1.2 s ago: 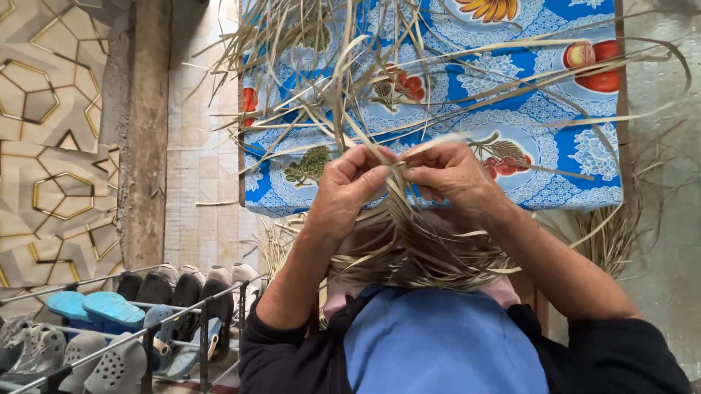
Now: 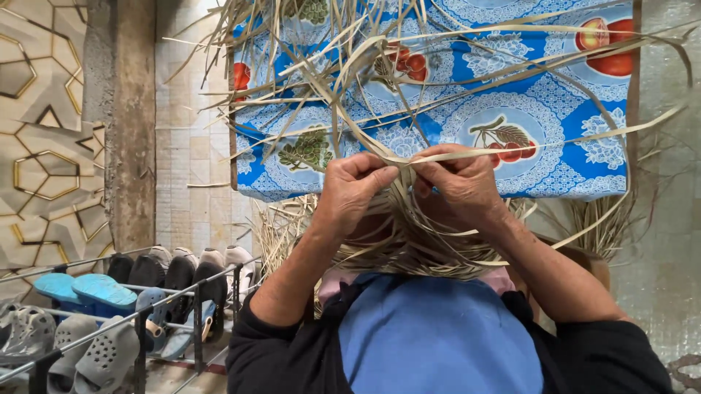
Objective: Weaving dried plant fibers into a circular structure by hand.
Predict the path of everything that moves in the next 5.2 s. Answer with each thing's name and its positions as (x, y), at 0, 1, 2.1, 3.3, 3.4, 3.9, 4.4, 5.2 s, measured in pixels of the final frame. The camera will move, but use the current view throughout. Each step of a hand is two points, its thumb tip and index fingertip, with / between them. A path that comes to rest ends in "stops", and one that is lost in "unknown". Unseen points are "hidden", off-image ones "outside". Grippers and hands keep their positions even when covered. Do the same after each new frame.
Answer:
right hand: (410, 161)/(411, 161) (417, 161)/(417, 161) (414, 157)/(417, 157) (396, 150)/(389, 149) (394, 156)/(392, 151) (397, 192)/(403, 188) (420, 190)/(416, 187) (414, 180)/(414, 187)

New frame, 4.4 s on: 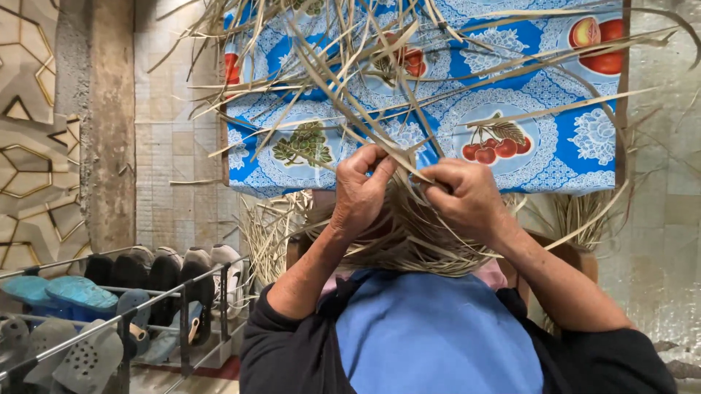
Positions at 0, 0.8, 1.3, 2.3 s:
right hand: (420, 185)/(416, 182) (416, 175)/(416, 181) (419, 160)/(400, 157) (412, 160)/(415, 160)

